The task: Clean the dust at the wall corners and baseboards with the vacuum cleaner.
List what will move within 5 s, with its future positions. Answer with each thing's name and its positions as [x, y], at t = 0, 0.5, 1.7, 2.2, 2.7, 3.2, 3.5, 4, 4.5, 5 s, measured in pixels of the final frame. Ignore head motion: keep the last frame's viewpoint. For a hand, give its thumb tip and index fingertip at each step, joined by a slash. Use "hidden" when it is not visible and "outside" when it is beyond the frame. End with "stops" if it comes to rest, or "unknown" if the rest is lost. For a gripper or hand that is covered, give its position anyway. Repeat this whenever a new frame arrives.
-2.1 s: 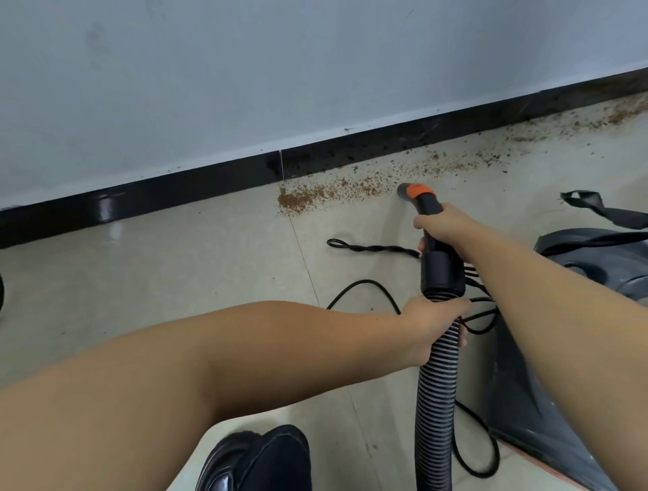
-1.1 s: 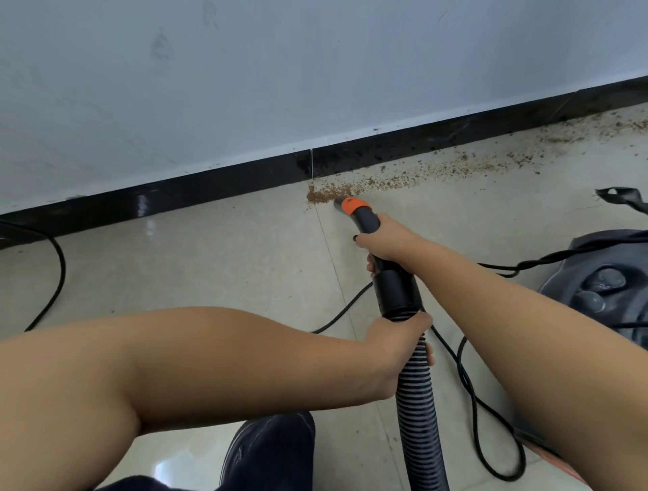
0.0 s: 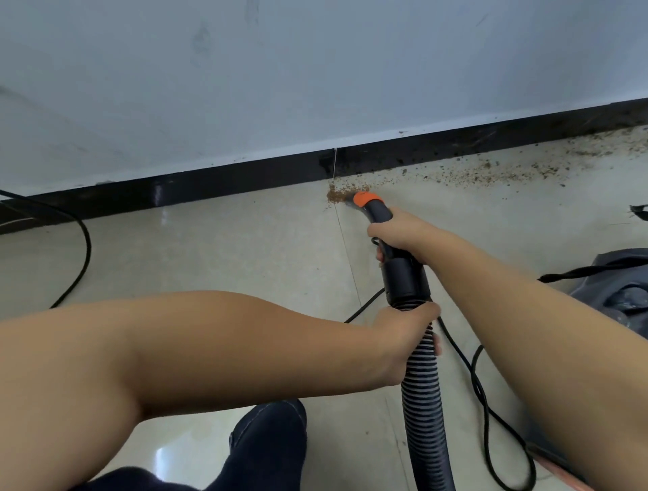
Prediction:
black ribbed vacuum hose with orange-collared nozzle: [406, 283] [420, 279] [387, 272] [452, 260] [434, 249] [409, 259] [388, 262] [401, 262] [403, 261] [312, 274]
left hand: [440, 312]/[433, 320] [450, 310]/[442, 316] [417, 283]/[414, 301] [474, 288]/[463, 294] [454, 272]/[443, 278] [432, 284]/[426, 291] [417, 286]/[412, 293] [428, 288]/[420, 294] [426, 284]/[419, 291] [342, 289]/[337, 296]
right hand: [370, 234]/[373, 227] [388, 229]/[391, 221] [351, 224]/[355, 216] [432, 211]/[437, 207] [421, 201]/[427, 194] [388, 209]/[393, 200] [360, 214]/[365, 204] [379, 213]/[384, 204] [382, 211]/[386, 204] [272, 231]/[273, 218]

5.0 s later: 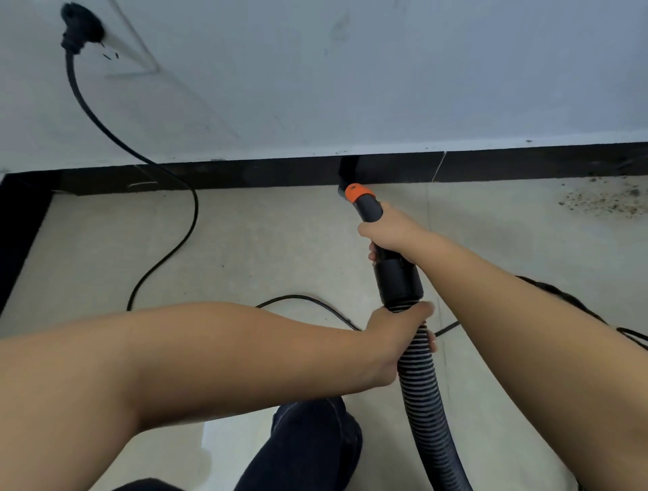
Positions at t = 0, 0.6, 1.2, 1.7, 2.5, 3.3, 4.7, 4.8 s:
black ribbed vacuum hose with orange-collared nozzle: [399, 283] [485, 295] [642, 344] outside [572, 314] outside [643, 270] [643, 264]
left hand: [433, 309]/[426, 315] [522, 333]/[510, 339] outside outside [606, 363]/[589, 364] outside outside outside/[647, 302]
right hand: [363, 231]/[365, 217] [455, 235]/[461, 224] [644, 284]/outside outside [568, 250]/[582, 243] outside [637, 214]/[646, 216] [639, 210]/outside

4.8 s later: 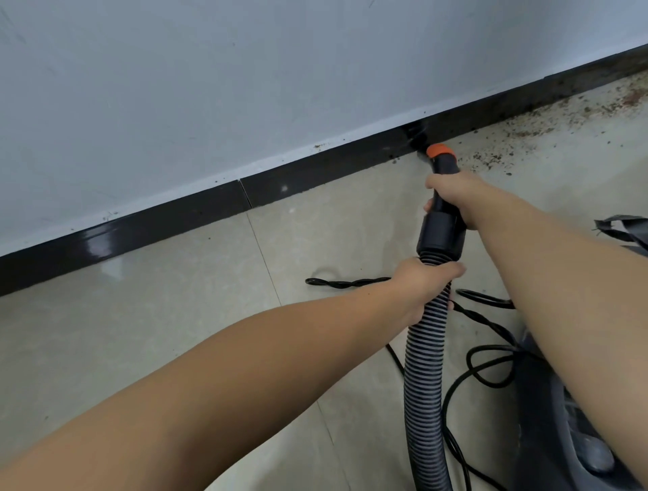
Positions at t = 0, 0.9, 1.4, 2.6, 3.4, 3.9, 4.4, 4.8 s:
black ribbed vacuum hose with orange-collared nozzle: [441, 236] [432, 284] [476, 261] [435, 230] [437, 262] [503, 354] hidden hidden
left hand: [464, 269]/[449, 277] [458, 326]/[445, 331] [497, 294]/[481, 300] [455, 253]/[441, 260] [458, 290]/[445, 297] [563, 439]/[549, 462] unknown
right hand: [426, 186]/[436, 184] [421, 224]/[430, 216] [479, 213]/[501, 208] [435, 178]/[455, 169] [436, 203]/[453, 196] [463, 251]/[475, 246] unknown

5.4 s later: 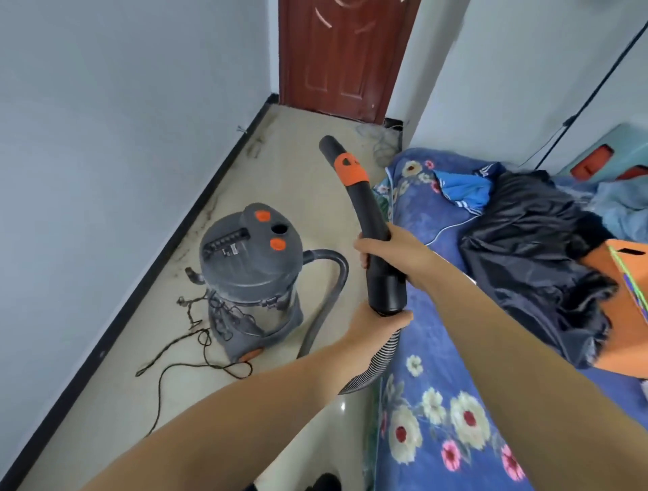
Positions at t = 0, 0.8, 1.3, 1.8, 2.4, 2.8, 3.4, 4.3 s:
black ribbed vacuum hose with orange-collared nozzle: [386, 289] [396, 158] [401, 105] [340, 85] [316, 68] [296, 81] [249, 117] [244, 218]
left hand: [412, 316]/[405, 309] [412, 179]/[408, 178] [417, 115]/[415, 118] [355, 95]/[353, 97] [329, 73]/[326, 75] [308, 84]/[306, 86] [262, 118]/[259, 119] [252, 212]/[252, 214]
right hand: [355, 245]/[360, 244] [379, 126]/[384, 123] [382, 79]/[383, 81] [322, 67]/[324, 67] [298, 60]/[299, 60] [278, 72]/[276, 71] [230, 116]/[230, 114] [232, 227]/[232, 226]

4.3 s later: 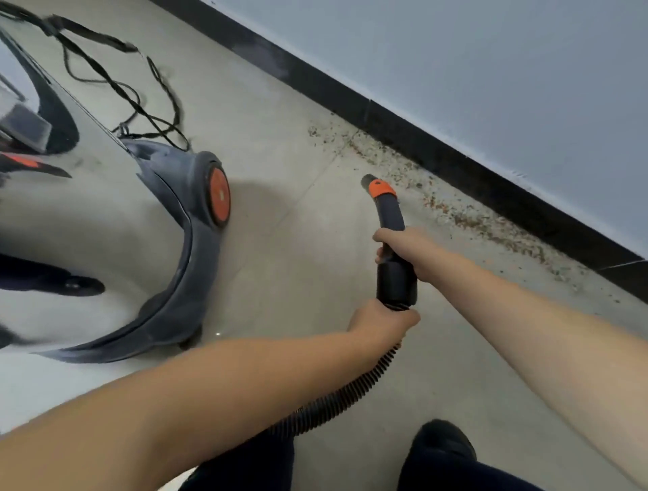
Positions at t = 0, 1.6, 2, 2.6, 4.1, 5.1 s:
black ribbed vacuum hose with orange-collared nozzle: [397, 285] [347, 213] [374, 239] [409, 238] [407, 222] [367, 193]
left hand: [412, 318]/[404, 316] [368, 235]/[360, 238] unknown
right hand: [373, 239]/[381, 243] [322, 180]/[326, 179] [341, 208]/[345, 206] [388, 202]/[395, 204] [387, 189]/[392, 191] [349, 160]/[353, 159]

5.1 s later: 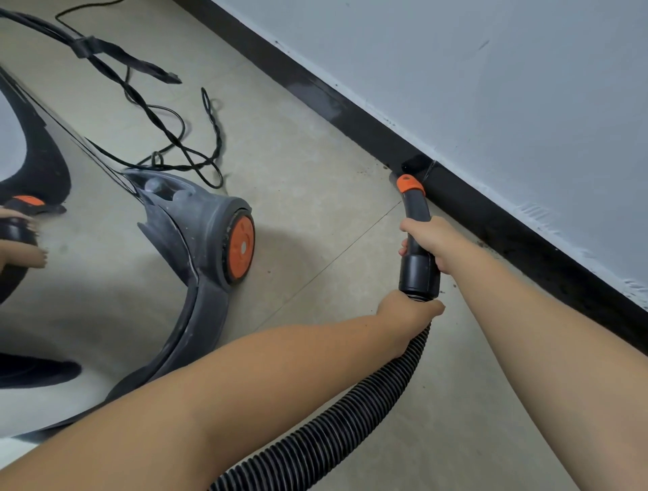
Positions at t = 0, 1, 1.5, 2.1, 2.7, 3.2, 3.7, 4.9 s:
black ribbed vacuum hose with orange-collared nozzle: [419, 276] [409, 275] [436, 355] [407, 476] [420, 439] outside [469, 456] outside
left hand: [439, 310]/[428, 307] [435, 311]/[422, 310] [462, 389]/[447, 397] outside outside outside outside outside
right hand: [400, 230]/[406, 229] [385, 231]/[391, 231] [410, 296]/[416, 294] [397, 387]/[408, 380] [415, 363]/[425, 360] [503, 419]/[513, 426] [463, 373]/[475, 376] [511, 417]/[519, 420]

